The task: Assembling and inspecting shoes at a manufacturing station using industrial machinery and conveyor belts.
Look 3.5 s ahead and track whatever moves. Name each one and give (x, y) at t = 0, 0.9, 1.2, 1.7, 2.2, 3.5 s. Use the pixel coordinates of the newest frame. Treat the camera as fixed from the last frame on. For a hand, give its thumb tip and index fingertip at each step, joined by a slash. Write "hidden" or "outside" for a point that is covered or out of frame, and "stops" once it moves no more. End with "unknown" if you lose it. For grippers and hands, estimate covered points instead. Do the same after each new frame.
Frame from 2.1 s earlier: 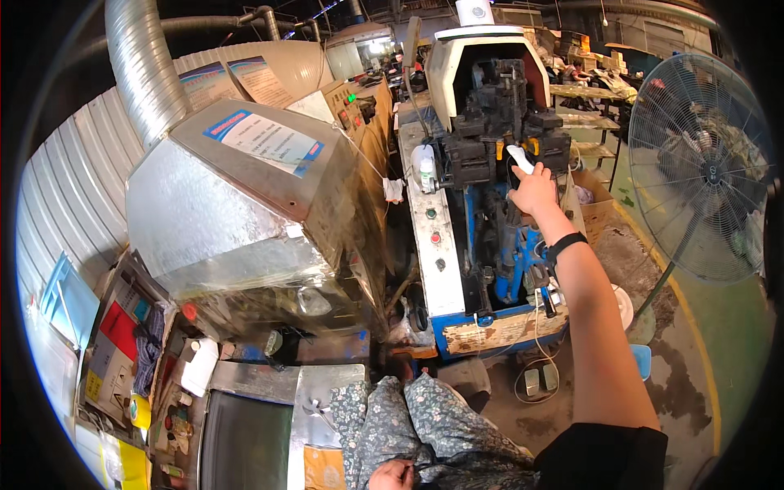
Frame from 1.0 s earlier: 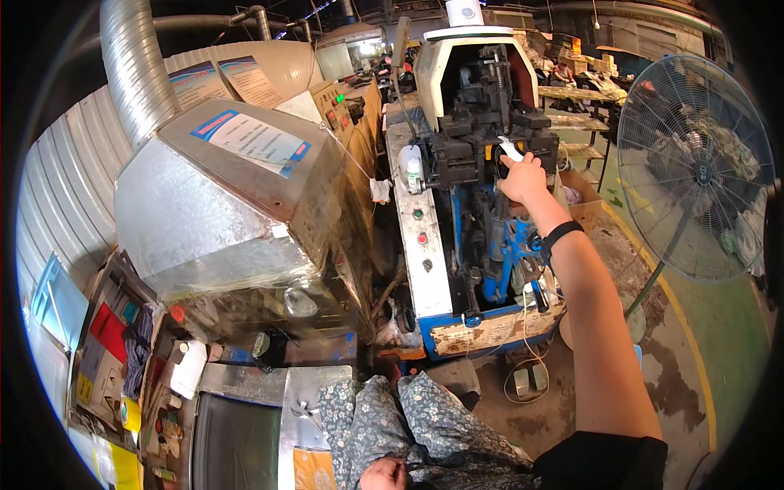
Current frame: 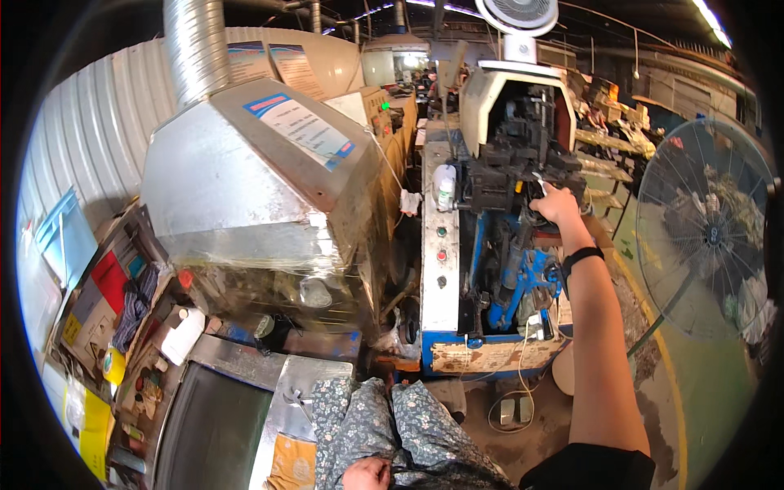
black shoe with white insole: (539, 189) (553, 209) (467, 301) (377, 488) (289, 333) (289, 333)
left hand: (388, 468)/(385, 466) (390, 472)/(390, 468) (379, 438)/(380, 426) (338, 484)/(324, 461) outside/(303, 471) (392, 478)/(394, 472)
right hand: (534, 205)/(547, 186) (548, 241)/(565, 210) (457, 371)/(487, 324) (396, 459)/(383, 459) (300, 417)/(297, 404) outside

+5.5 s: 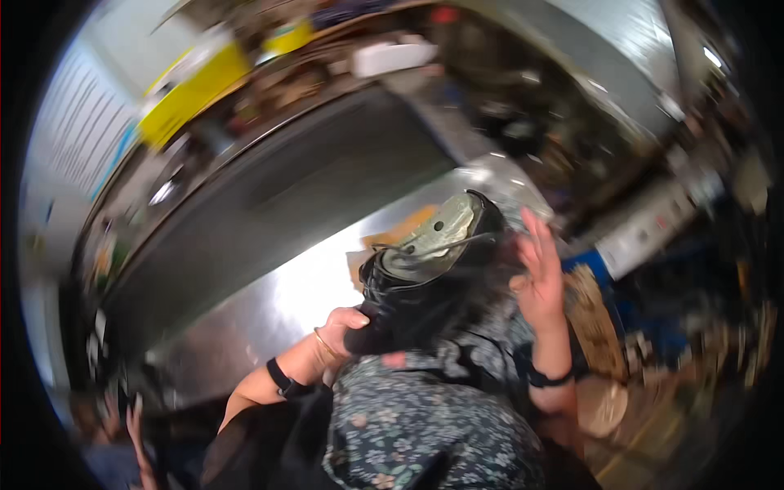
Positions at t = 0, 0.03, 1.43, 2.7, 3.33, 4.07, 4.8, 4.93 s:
black shoe with white insole: (429, 276) (458, 287) (486, 323) (478, 299) (473, 307) (665, 286) (730, 303) (727, 305)
left hand: (371, 308)/(399, 288) (392, 304)/(424, 293) (513, 289)/(522, 271) (462, 279)/(450, 287) (497, 246)/(493, 258) (475, 316)/(479, 307) (478, 305)/(478, 304) (478, 305)/(478, 304)
right hand: (517, 294)/(530, 254) (533, 300)/(552, 240) (507, 308)/(505, 315) (482, 302)/(504, 291) (516, 250)/(519, 251) (641, 332)/(666, 312) (712, 318)/(725, 307) (704, 314)/(721, 304)

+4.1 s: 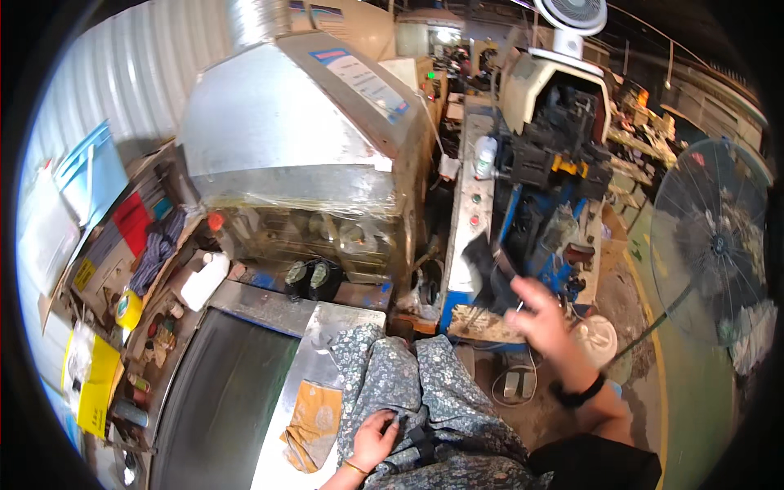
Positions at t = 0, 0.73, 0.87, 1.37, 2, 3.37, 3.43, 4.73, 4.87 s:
black shoe with white insole: (494, 274) (573, 194) (573, 198) (572, 191) (572, 173) (569, 167) (571, 167) (575, 187) (568, 201)
right hand: (510, 319)/(515, 284) (570, 222)/(573, 201) (561, 229)/(568, 204) (562, 215)/(569, 192) (564, 192)/(570, 172) (565, 182)/(569, 162) (565, 182)/(571, 161) (576, 223)/(583, 192) (563, 246)/(575, 214)

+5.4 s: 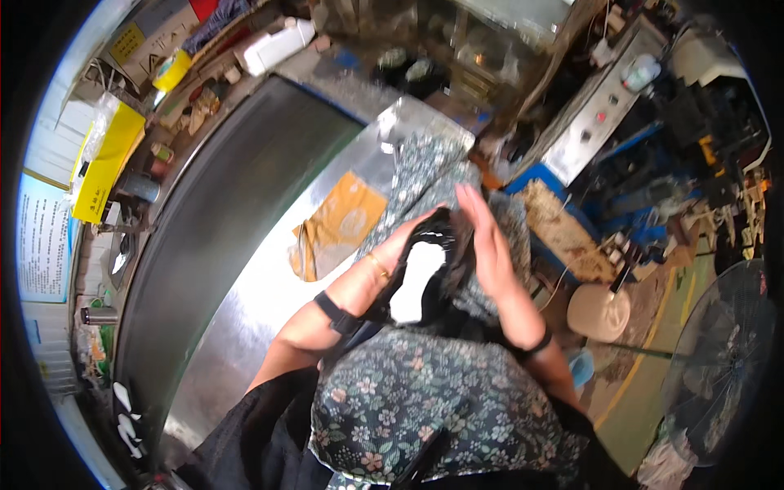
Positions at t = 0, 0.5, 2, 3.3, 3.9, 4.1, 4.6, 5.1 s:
black shoe with white insole: (424, 269) (457, 282) (453, 92) stops
left hand: (442, 203)/(457, 219) (453, 234)/(455, 235) (409, 281)/(411, 268) (399, 269)/(403, 258) (423, 260)/(421, 249) (422, 275)/(420, 259) (253, 299)/(236, 286) (213, 374)/(202, 374)
right hand: (471, 230)/(462, 196) (480, 222)/(456, 220) (374, 293)/(371, 289) (376, 289)/(372, 285) (392, 272)/(388, 270) (390, 272)/(385, 269) (400, 285)/(389, 282) (393, 284)/(382, 281)

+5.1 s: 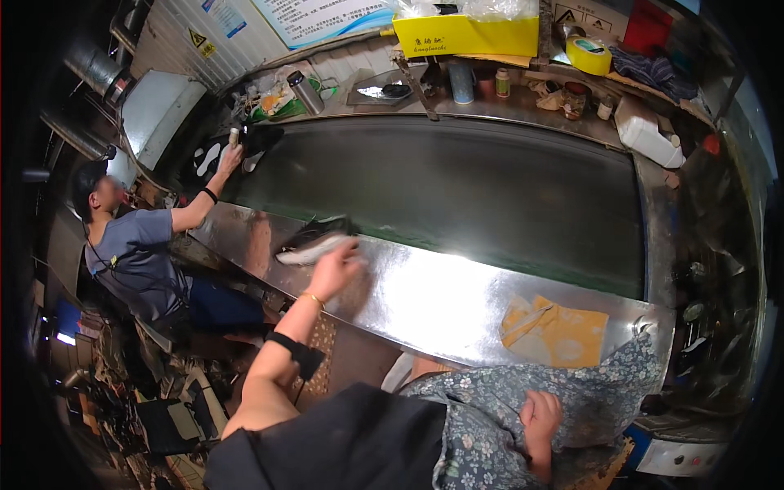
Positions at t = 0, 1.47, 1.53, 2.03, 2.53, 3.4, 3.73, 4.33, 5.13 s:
black shoe with white insole: (315, 241) (562, 477) (560, 480) (569, 453) (571, 448) (562, 410) (559, 418) (549, 409) hidden
left hand: (341, 260)/(334, 247) (622, 442)/(612, 448) (617, 446)/(611, 451) (599, 434)/(621, 411) (595, 431)/(610, 411) (578, 406)/(587, 384) (589, 361)/(587, 380) (600, 358)/(598, 375) (550, 413)/(551, 416)
right hand: (530, 404)/(530, 395) (588, 467)/(612, 455) (587, 468)/(612, 456) (580, 468)/(564, 464) (582, 443)/(576, 444) (572, 428)/(589, 422) (576, 443)/(588, 430) (603, 412)/(608, 403) unknown

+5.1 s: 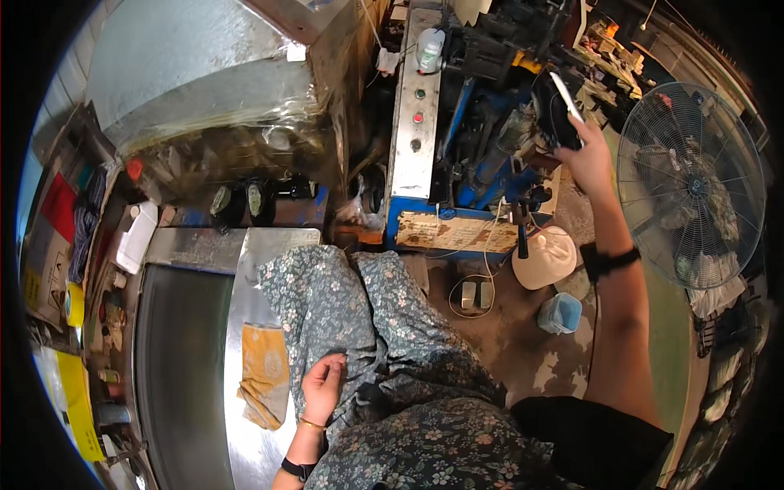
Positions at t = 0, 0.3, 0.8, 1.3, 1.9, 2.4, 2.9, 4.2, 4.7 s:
black shoe with white insole: (557, 108) (541, 95) (540, 98) (530, 98) hidden hidden hidden hidden hidden
left hand: (339, 365)/(344, 360) (336, 357)/(341, 353) (338, 352)/(343, 349) (330, 361)/(336, 358) (316, 360)/(321, 357) (300, 480)/(287, 488) (297, 463)/(281, 475) (289, 457)/(275, 475) (294, 457)/(280, 474)
right hand: (561, 152)/(571, 117) (547, 128)/(549, 98) (542, 127)/(545, 100) (520, 111)/(530, 92) (520, 71)/(521, 63) unknown

